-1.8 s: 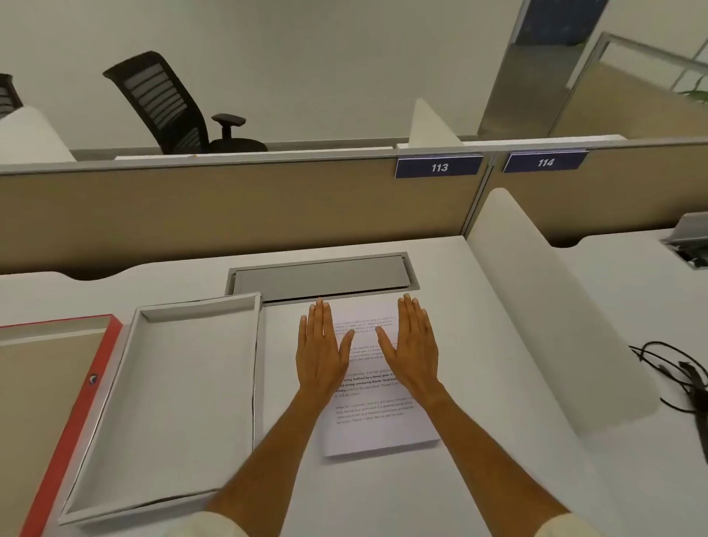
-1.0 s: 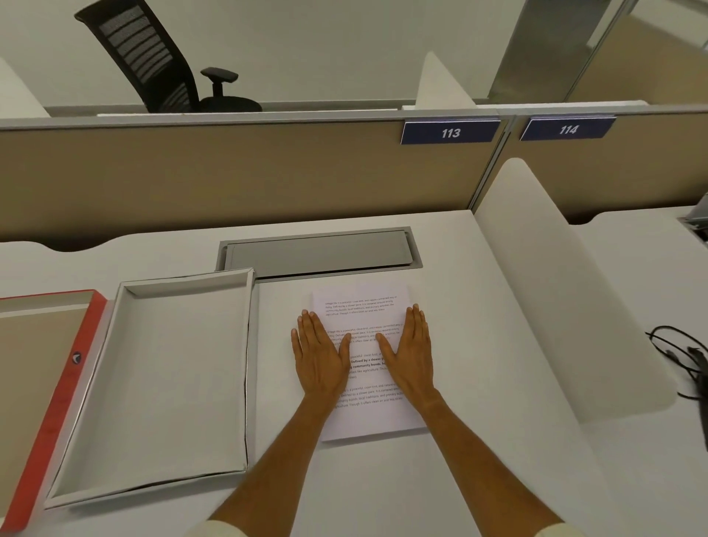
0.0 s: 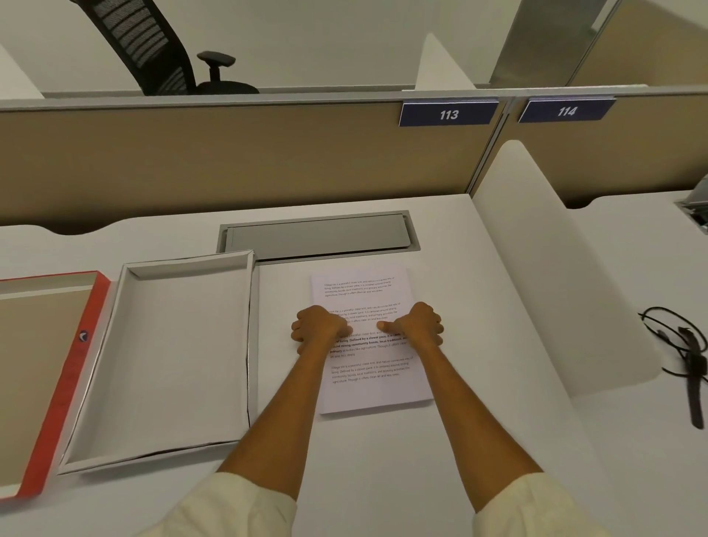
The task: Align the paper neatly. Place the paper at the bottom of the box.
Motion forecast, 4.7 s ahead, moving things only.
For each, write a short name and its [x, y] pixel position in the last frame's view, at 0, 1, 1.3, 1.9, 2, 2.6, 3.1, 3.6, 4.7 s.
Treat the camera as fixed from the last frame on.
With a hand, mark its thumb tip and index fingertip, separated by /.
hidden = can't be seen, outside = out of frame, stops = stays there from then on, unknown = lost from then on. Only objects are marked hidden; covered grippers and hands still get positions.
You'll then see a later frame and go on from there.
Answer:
stack of printed paper: [367, 334] [369, 332] [371, 329] [381, 294] [382, 294] [391, 309] [389, 310] [389, 305] [351, 312]
left hand: [352, 330]/[319, 323] [351, 327]/[322, 324] [354, 325]/[327, 320] [358, 292]/[327, 287] [359, 296]/[328, 287] [363, 310]/[337, 302] [367, 313]/[330, 295] [366, 315]/[327, 290] [329, 302]/[304, 295]
right hand: [378, 324]/[414, 318] [378, 325]/[404, 317] [378, 325]/[407, 315] [402, 288]/[429, 279] [404, 289]/[432, 280] [407, 306]/[439, 293] [397, 312]/[439, 287] [395, 311]/[439, 284] [367, 297]/[402, 289]

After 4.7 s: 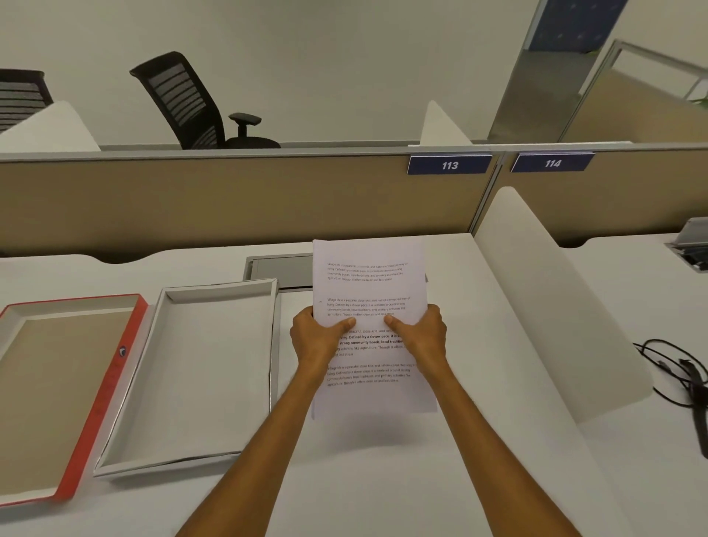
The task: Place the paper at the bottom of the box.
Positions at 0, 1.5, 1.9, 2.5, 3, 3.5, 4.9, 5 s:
stack of printed paper: [372, 326] [200, 356] [200, 362] stops
left hand: [351, 319]/[328, 314] [186, 346]/[173, 341] [181, 350]/[174, 345] [183, 349]/[176, 345] [184, 350]/[177, 347] [185, 354]/[174, 349] [185, 357]/[166, 354] [184, 359]/[164, 352]
right hand: [384, 317]/[414, 312] [227, 339]/[255, 333] [225, 347]/[249, 339] [236, 345]/[249, 344] [241, 346]/[248, 349] [247, 349]/[247, 353] [248, 360]/[259, 347] [248, 360]/[258, 347]

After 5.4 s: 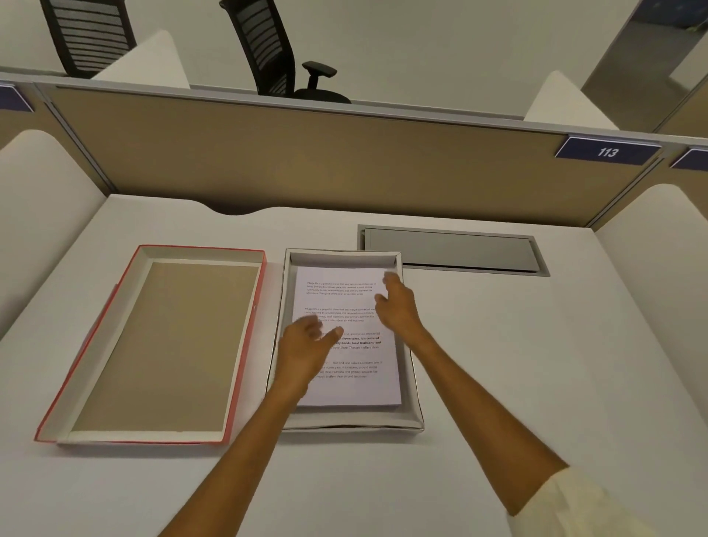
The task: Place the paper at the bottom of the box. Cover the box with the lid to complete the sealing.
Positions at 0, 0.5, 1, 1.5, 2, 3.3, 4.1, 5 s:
left hand: [340, 334]/[323, 325] [359, 389]/[353, 377] [353, 390]/[345, 381] [354, 392]/[342, 381] [349, 398]/[345, 386] [111, 346]/[84, 323] [68, 343]/[64, 334] [130, 293]/[103, 288]
right hand: [377, 293]/[379, 277] [355, 269]/[344, 259] [350, 266]/[342, 269] [352, 268]/[339, 268] [358, 268]/[340, 261] [228, 350]/[245, 334] [235, 363]/[239, 337] [131, 272]/[145, 275]

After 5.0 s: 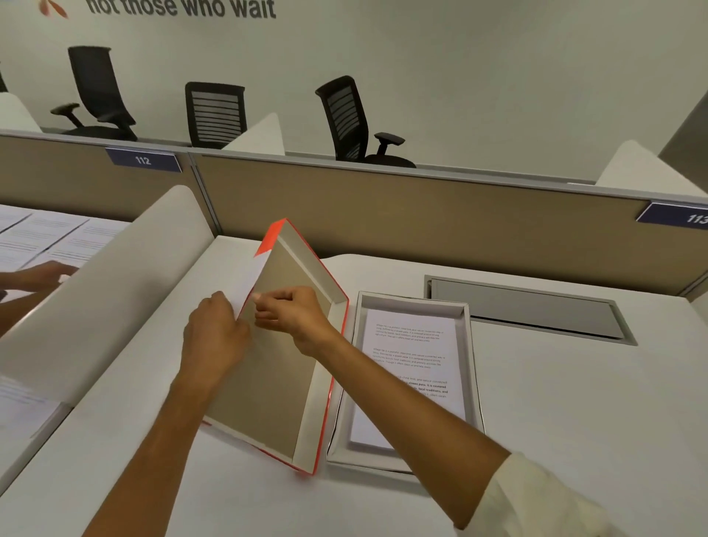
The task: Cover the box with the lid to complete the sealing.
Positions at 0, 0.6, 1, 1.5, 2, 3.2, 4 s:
red box lid: [277, 354] [295, 356] [311, 344] [354, 335] [416, 364] [419, 377] [419, 380]
left hand: [247, 313]/[228, 308] [291, 321]/[264, 294] [280, 305]/[269, 307] [304, 328]/[321, 343] [351, 342]/[351, 327] [362, 356]/[346, 337] [394, 361]/[375, 333]
right hand: [253, 296]/[258, 301] [274, 289]/[280, 290] [316, 285]/[322, 284] [409, 278]/[395, 282] [488, 326]/[487, 314] [482, 362]/[484, 351] [442, 373]/[463, 346]

